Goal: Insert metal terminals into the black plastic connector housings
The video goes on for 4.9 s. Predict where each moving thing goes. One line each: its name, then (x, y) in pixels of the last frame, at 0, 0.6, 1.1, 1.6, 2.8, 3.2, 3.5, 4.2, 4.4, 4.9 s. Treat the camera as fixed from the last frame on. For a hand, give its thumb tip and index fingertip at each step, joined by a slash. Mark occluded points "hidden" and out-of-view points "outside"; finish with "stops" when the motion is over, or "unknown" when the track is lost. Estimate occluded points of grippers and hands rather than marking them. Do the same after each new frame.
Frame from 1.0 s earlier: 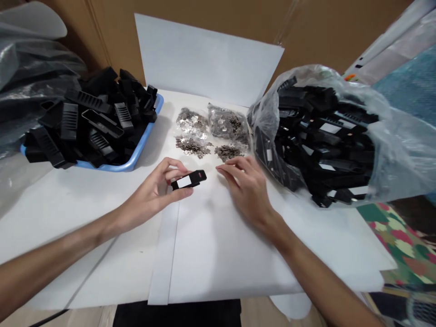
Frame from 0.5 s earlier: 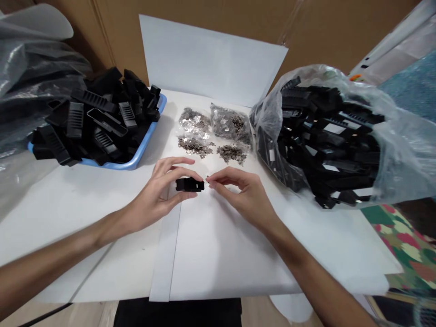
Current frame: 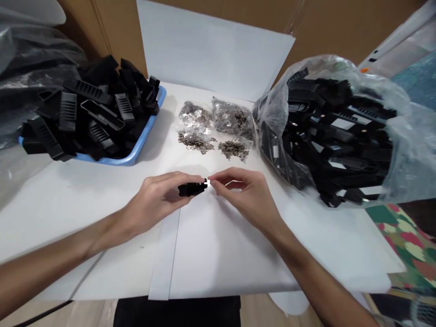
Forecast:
black plastic connector housing: (192, 189) (191, 188) (190, 187) (187, 189) (194, 187) (189, 186) (185, 183) (191, 190) (192, 192) (187, 196)
small metal terminal: hidden hidden hidden hidden (227, 156) (232, 160) (211, 175) (206, 184) (208, 187) (203, 189)
left hand: (191, 195)/(204, 181) (191, 193)/(201, 183) (195, 193)/(202, 186) (194, 195)/(210, 187) (194, 194)/(188, 172) (197, 180)/(204, 183) (193, 191)/(199, 177) (190, 197)/(206, 180) (193, 200)/(210, 185) (195, 198)/(203, 194)
right hand: (210, 182)/(209, 181) (207, 184)/(208, 184) (204, 193)/(200, 185) (203, 194)/(199, 188) (229, 158)/(224, 159) (232, 159)/(233, 162) (213, 178)/(215, 175) (206, 190)/(208, 177) (206, 195)/(203, 183) (202, 197)/(198, 187)

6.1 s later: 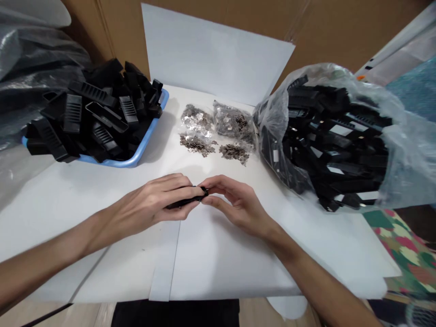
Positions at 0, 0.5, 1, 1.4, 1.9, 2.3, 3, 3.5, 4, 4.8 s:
black plastic connector housing: (187, 198) (180, 180) (229, 151) (361, 154) (351, 156) hidden hidden hidden hidden hidden
black plastic connector housing: (50, 139) (50, 139) (50, 139) (49, 143) (199, 183) (199, 175) (196, 177) (202, 185) stops
small white label: hidden hidden hidden hidden hidden hidden (180, 197) (209, 180) (203, 184) (203, 187)
left hand: (192, 202)/(208, 199) (192, 177)/(195, 182) (139, 183)/(132, 151) (38, 155)/(52, 137) (194, 180)/(187, 185) (199, 165)/(189, 176) (197, 170)/(190, 179) (202, 196)/(205, 183) (205, 194)/(195, 185) (201, 188)/(188, 184)
right hand: (201, 200)/(199, 190) (207, 189)/(190, 177) (247, 166)/(246, 154) (355, 152)/(352, 142) (333, 156)/(343, 151) (167, 216)/(170, 210) (193, 200)/(184, 198) (217, 186)/(207, 179) (208, 188)/(201, 181) (243, 164)/(241, 168)

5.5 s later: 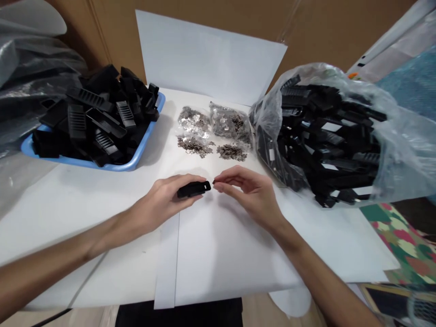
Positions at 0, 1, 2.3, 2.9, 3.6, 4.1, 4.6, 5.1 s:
black plastic connector housing: (193, 189) (198, 192) (198, 190) (194, 179) (190, 180) (189, 184) (194, 185) (195, 187)
left hand: (199, 196)/(208, 181) (204, 198)/(197, 193) (201, 196)/(216, 194) (198, 167)/(205, 179) (200, 170)/(201, 181) (197, 180)/(202, 175) (199, 178)/(205, 172) (208, 194)/(208, 182)
right hand: (213, 187)/(217, 181) (216, 181)/(217, 180) (210, 193)/(213, 174) (218, 174)/(204, 171) (219, 167)/(207, 163) (209, 174)/(203, 166) (217, 169)/(215, 170) (214, 176)/(213, 173)

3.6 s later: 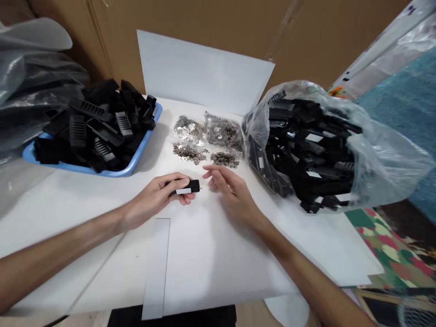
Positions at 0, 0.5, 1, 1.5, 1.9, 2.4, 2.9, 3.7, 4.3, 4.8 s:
black plastic connector housing: (183, 187) (182, 191) (187, 192) (188, 193) (187, 193) (184, 192) (186, 198) (177, 187) (178, 188) (290, 137)
small metal terminal: hidden hidden (209, 176) (203, 182) (201, 185) (195, 183) (200, 189) hidden hidden hidden
left hand: (193, 178)/(194, 189) (189, 187)/(195, 183) (191, 186)/(199, 179) (200, 201)/(201, 189) (199, 198)/(200, 184) (196, 196)/(195, 183) (195, 203)/(202, 185) (190, 180)/(192, 190) (191, 180)/(190, 191) (55, 124)/(58, 119)
right hand: (211, 175)/(201, 171) (203, 182)/(197, 173) (210, 177)/(208, 178) (206, 184)/(205, 181) (208, 186)/(203, 187) (200, 189)/(194, 192) (200, 195)/(199, 186) (194, 195)/(189, 185) (192, 195)/(192, 188) (292, 141)/(300, 133)

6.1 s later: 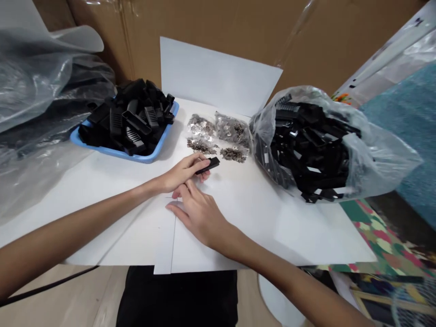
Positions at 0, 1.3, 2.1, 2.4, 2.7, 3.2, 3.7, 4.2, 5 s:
black plastic connector housing: (206, 166) (204, 175) (208, 174) (210, 175) (213, 176) (210, 170) (208, 170) (210, 178) (207, 177)
small metal terminal: hidden hidden hidden hidden (226, 156) (228, 165) (224, 169) (220, 174) (220, 175)
left hand: (214, 159)/(207, 167) (211, 158)/(214, 175) (213, 162)/(215, 173) (215, 166)/(217, 175) (219, 174)/(219, 175) (218, 165)/(219, 174) (215, 176)/(220, 167) (214, 183)/(219, 173) (211, 182)/(223, 176)
right hand: (166, 208)/(173, 201) (214, 180)/(205, 174) (220, 163)/(221, 159) (229, 158)/(228, 155) (227, 156)/(225, 157) (228, 164)/(226, 167) (225, 169)/(224, 174) (221, 170)/(219, 168) (216, 180)/(215, 174)

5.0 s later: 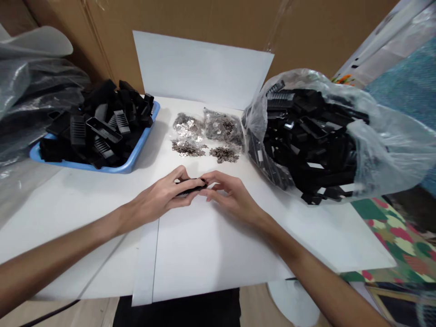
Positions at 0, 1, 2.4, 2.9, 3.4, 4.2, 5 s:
black plastic connector housing: (191, 187) (174, 180) (177, 179) (177, 173) (181, 181) (180, 184) (184, 190)
small metal terminal: hidden hidden (199, 162) (196, 176) (200, 169) (190, 176) (194, 183)
left hand: (194, 194)/(207, 186) (183, 178)/(190, 178) (181, 168)/(193, 185) (188, 173)/(190, 176) (191, 184)/(188, 183) (189, 188)/(190, 180) (185, 197)/(194, 181)
right hand: (199, 191)/(198, 183) (195, 182)/(184, 176) (200, 161)/(196, 164) (197, 176)/(195, 170) (202, 170)/(204, 168) (194, 184)/(189, 168) (194, 181)/(189, 180)

